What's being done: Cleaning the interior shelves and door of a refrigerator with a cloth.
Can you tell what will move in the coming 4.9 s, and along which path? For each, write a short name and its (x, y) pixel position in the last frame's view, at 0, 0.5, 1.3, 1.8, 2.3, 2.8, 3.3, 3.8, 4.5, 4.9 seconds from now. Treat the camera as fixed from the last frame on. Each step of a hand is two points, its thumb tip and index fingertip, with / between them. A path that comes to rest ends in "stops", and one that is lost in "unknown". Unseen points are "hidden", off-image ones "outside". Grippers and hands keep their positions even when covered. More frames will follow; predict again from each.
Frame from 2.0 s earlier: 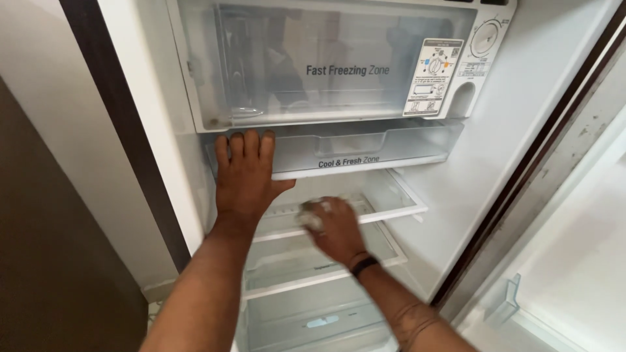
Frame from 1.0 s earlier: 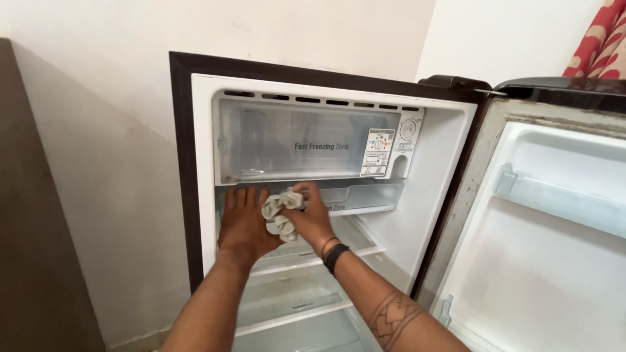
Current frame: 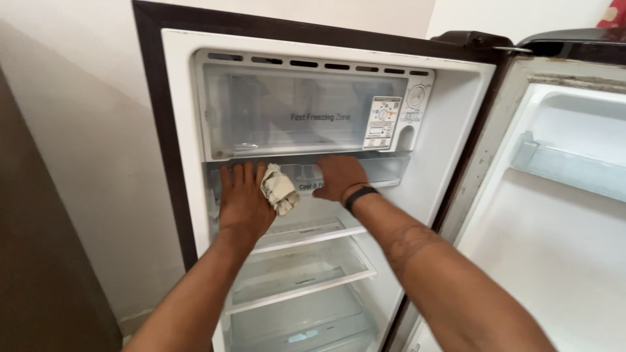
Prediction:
crumpled off-white cloth: (280, 189) (280, 163) (248, 82) (267, 126) (300, 149) (308, 177) (305, 171) stops
left hand: (274, 194)/(259, 166) (253, 160)/(280, 135) (231, 126)/(262, 92) (255, 154)/(275, 132) (281, 171)/(311, 152) (303, 193)/(314, 165) (298, 178)/(293, 163) (297, 175)/(286, 163) (293, 174)/(284, 161) (274, 196)/(275, 162)
right hand: (316, 194)/(320, 171) (314, 205)/(319, 167) (305, 208)/(319, 164) (304, 210)/(320, 166) (303, 208)/(320, 166) (299, 206)/(311, 164) (300, 187)/(315, 163) (306, 191)/(315, 169) (303, 175)/(308, 176) (300, 173)/(308, 177)

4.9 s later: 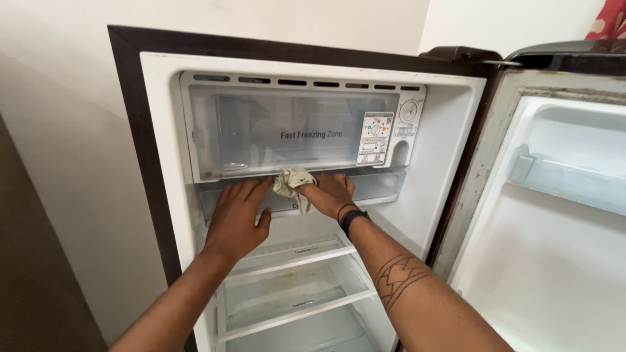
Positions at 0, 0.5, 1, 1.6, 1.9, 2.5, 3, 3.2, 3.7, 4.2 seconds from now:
crumpled off-white cloth: (294, 185) (296, 185) (298, 184) (302, 180) (302, 184) (372, 190) (332, 179) (364, 182) (289, 191) (293, 194)
left hand: (267, 211)/(269, 177) (278, 193)/(272, 180) (281, 197)/(281, 180) (279, 210)/(265, 178) (280, 209)/(262, 179) (278, 208)/(264, 171) (278, 209)/(262, 173) stops
right hand: (294, 187)/(303, 191) (297, 191)/(301, 187) (293, 193)/(299, 186) (299, 187)/(301, 181) (303, 195)/(304, 182) (361, 201)/(383, 182) (331, 202)/(324, 179) (351, 197)/(348, 176) (308, 220)/(283, 198) (314, 213)/(292, 183)

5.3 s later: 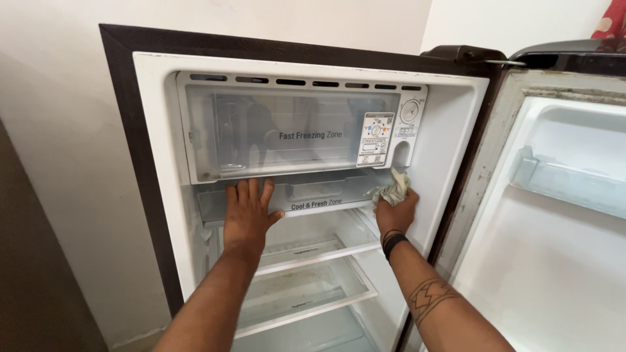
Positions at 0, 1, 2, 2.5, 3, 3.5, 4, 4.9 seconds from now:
crumpled off-white cloth: (391, 190) (283, 167) (286, 182) (284, 180) (290, 180) (286, 176) stops
left hand: (279, 214)/(264, 176) (283, 213)/(268, 176) (297, 203)/(265, 175) (282, 191)/(267, 187) (279, 193)/(263, 187) (281, 189)/(267, 180) (280, 189)/(267, 183) (288, 190)/(273, 187)
right hand: (381, 195)/(402, 186) (302, 187)/(279, 158) (286, 188)/(292, 178) (305, 178)/(299, 179) (305, 193)/(312, 208) (297, 178)/(310, 196) (295, 177)/(315, 194) (294, 181)/(312, 198)

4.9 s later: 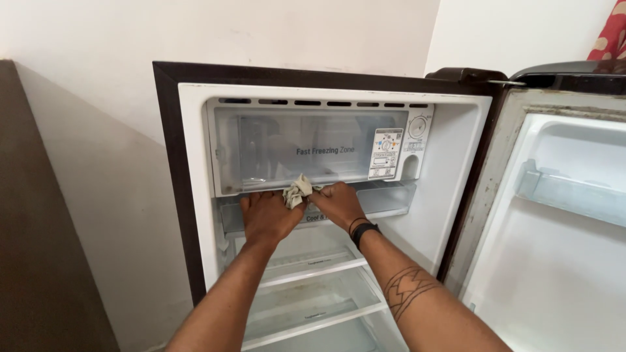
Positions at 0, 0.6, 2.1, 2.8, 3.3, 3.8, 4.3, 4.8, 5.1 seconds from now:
crumpled off-white cloth: (298, 192) (299, 190) (283, 211) (278, 134) (305, 139) (238, 133) (271, 183) (297, 223) (307, 219)
left hand: (304, 203)/(289, 200) (305, 202)/(289, 190) (270, 211)/(285, 227) (260, 169)/(260, 125) (303, 157)/(326, 132) (253, 156)/(265, 124) (248, 196)/(252, 185) (295, 203)/(302, 196) (304, 215)/(298, 191)
right hand: (309, 194)/(327, 211) (309, 198)/(329, 212) (305, 172)/(312, 213) (292, 214)/(311, 225) (293, 215)/(316, 228) (297, 216)/(313, 227) (287, 210)/(308, 228) (297, 200)/(309, 213) (294, 204)/(302, 207)

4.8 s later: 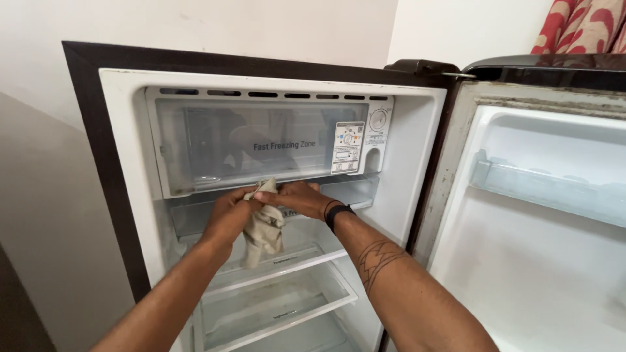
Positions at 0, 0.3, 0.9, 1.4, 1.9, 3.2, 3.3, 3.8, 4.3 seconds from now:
crumpled off-white cloth: (263, 221) (273, 216) (269, 222) (262, 266) (305, 265) (313, 255) (324, 255) (539, 192) outside
left hand: (260, 201)/(267, 193) (270, 212)/(262, 188) (227, 253)/(222, 196) (236, 264)/(230, 207) (249, 279)/(238, 239) (246, 320)/(234, 268) (244, 318)/(233, 267) (246, 326)/(230, 277) (604, 185)/(598, 151)
right hand: (261, 197)/(275, 211) (259, 202)/(268, 205) (263, 211)/(267, 201) (279, 277)/(269, 246) (318, 275)/(297, 257) (317, 280)/(302, 268) (338, 281)/(318, 275) (536, 229)/(528, 217) outside/(614, 178)

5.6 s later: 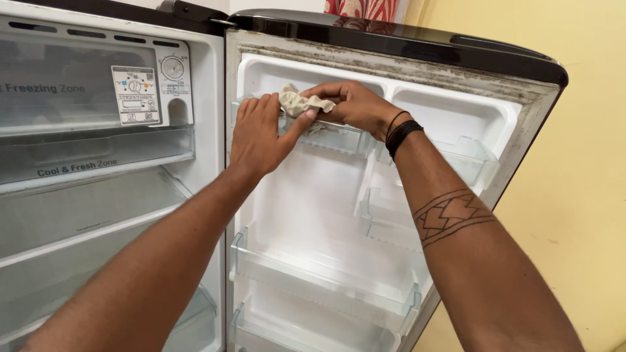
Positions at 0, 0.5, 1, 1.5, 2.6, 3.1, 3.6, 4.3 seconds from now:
crumpled off-white cloth: (304, 104) (260, 97) (295, 99) (295, 93) (339, 119) (295, 111) (288, 121) (309, 103)
left hand: (311, 116)/(287, 109) (248, 103)/(262, 84) (282, 115)/(291, 48) (279, 111)/(289, 51) (325, 136)/(335, 112) (284, 129)/(288, 102) (283, 137)/(274, 113) (313, 124)/(283, 59)
right hand: (311, 116)/(300, 97) (315, 116)/(300, 98) (311, 105)/(320, 94) (302, 112)/(300, 99) (331, 80)/(323, 90) (311, 93)/(308, 102) (304, 98)/(302, 107) (285, 103)/(289, 97)

